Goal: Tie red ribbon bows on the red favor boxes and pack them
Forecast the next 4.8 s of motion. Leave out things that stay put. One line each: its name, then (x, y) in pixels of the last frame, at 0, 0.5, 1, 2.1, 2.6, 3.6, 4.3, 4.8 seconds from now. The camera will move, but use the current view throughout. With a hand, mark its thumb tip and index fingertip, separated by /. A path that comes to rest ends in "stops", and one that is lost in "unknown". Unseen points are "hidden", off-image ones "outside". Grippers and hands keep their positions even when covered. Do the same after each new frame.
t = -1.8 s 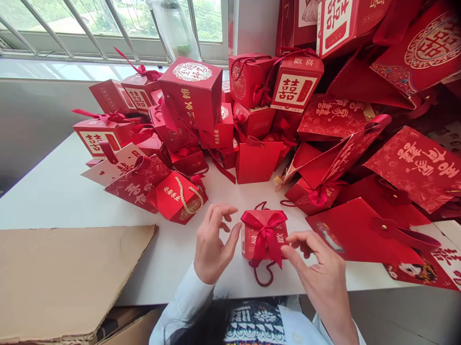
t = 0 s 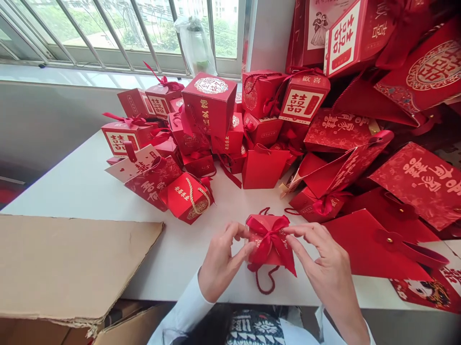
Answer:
red double-happiness favor box with bow and red cord handles: (268, 241) (268, 240) (270, 242) (260, 215) (266, 217) (265, 204) (269, 211) (275, 218)
left hand: (253, 238)/(249, 243) (249, 198)/(244, 212) (266, 192)/(254, 200) (249, 179)/(239, 194) (261, 190)/(261, 209) (268, 225)/(233, 180) (267, 221)/(256, 197) (269, 196)/(268, 200)
right hand: (291, 236)/(284, 234) (304, 263)/(299, 261) (300, 289)/(291, 296) (290, 176)/(292, 190) (265, 189)/(269, 197) (270, 185)/(277, 181) (273, 193)/(278, 180) (285, 192)/(279, 194)

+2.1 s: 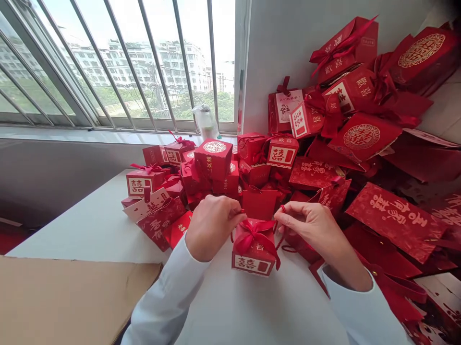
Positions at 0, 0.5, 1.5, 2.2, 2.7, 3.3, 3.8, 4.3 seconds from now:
red double-happiness favor box with bow and red cord handles: (254, 247) (261, 250) (261, 238) (264, 245) (270, 252) (263, 262) (257, 252) (255, 256)
left hand: (244, 215)/(236, 228) (255, 225)/(256, 242) (267, 263)/(233, 216) (263, 255)/(252, 232) (263, 231)/(262, 235) (274, 231)/(264, 230) (259, 227)/(258, 225) (258, 232)/(249, 230)
right hand: (275, 213)/(279, 224) (258, 224)/(262, 231) (262, 220)/(268, 216) (264, 227)/(270, 216) (275, 226)/(271, 228) (277, 230)/(266, 242) (278, 237)/(271, 224) (254, 246)/(260, 217)

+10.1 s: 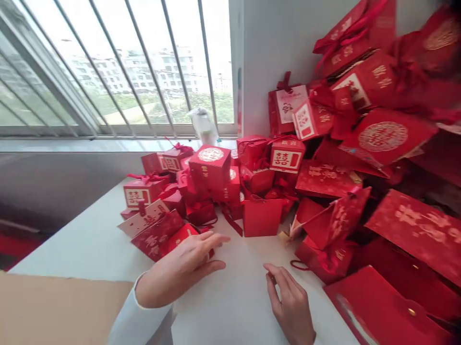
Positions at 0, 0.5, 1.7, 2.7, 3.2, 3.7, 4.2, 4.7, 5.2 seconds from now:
bright red favor box with ribbon and gold rope handles: (184, 239) (180, 257) (242, 272) (246, 271) (242, 271) (241, 273) stops
left hand: (218, 263)/(226, 245) (170, 258)/(175, 237) (231, 279)/(231, 255) (238, 254)/(240, 255) (243, 283)/(230, 281) (229, 295)/(228, 305) (231, 306)/(230, 313) (236, 312)/(232, 318) (235, 310)/(232, 317)
right hand: (271, 277)/(262, 268) (232, 278)/(225, 276) (267, 285)/(260, 274) (261, 272)/(263, 275) (264, 272)/(264, 270) (266, 267)/(263, 260) (261, 266)/(263, 253) (261, 269)/(261, 253) (259, 265)/(261, 249)

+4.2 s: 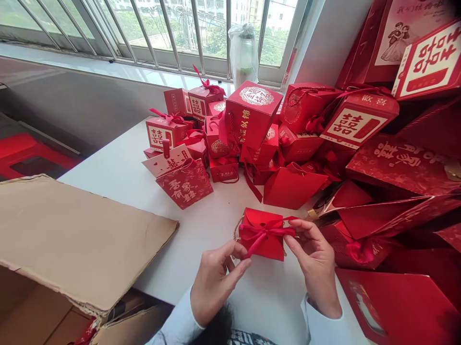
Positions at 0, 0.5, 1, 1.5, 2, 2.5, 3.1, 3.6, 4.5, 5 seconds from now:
left hand: (249, 259)/(247, 264) (255, 266)/(248, 269) (254, 264)/(249, 267) (253, 268)/(248, 270) (246, 269)/(244, 273) (242, 226)/(237, 217) (243, 217)/(248, 216) (243, 228)/(240, 227) (255, 262)/(252, 280) (248, 261)/(246, 278)
right hand: (288, 235)/(290, 223) (289, 238)/(291, 223) (286, 234)/(291, 219) (296, 236)/(298, 221) (294, 238)/(298, 222) (293, 238)/(298, 225) (295, 246)/(300, 233) (292, 259)/(303, 244) (271, 238)/(265, 231) (269, 238)/(265, 234)

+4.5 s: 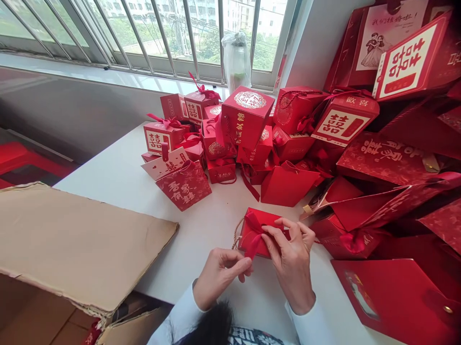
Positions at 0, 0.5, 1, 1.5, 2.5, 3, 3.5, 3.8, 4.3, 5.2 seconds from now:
bright red favor box with ribbon and gold rope handles: (260, 234) (260, 234) (264, 234) (269, 235) (265, 234) (265, 234) (266, 234) (267, 235) (269, 235) (277, 237)
left hand: (254, 257)/(253, 275) (248, 257)/(247, 274) (245, 253)/(244, 271) (269, 231)/(272, 228) (252, 222)/(257, 211) (251, 216)/(259, 216) (248, 216)/(258, 209) (251, 219)/(264, 212) (254, 221)/(264, 214) (276, 245)/(279, 216)
right hand: (269, 233)/(263, 228) (268, 233)/(263, 230) (302, 236)/(305, 225) (291, 232)/(301, 223) (288, 246)/(297, 232) (293, 231)/(295, 222) (296, 232)/(292, 238) (298, 233)/(294, 237) (300, 230)/(295, 237) (320, 223)/(315, 228)

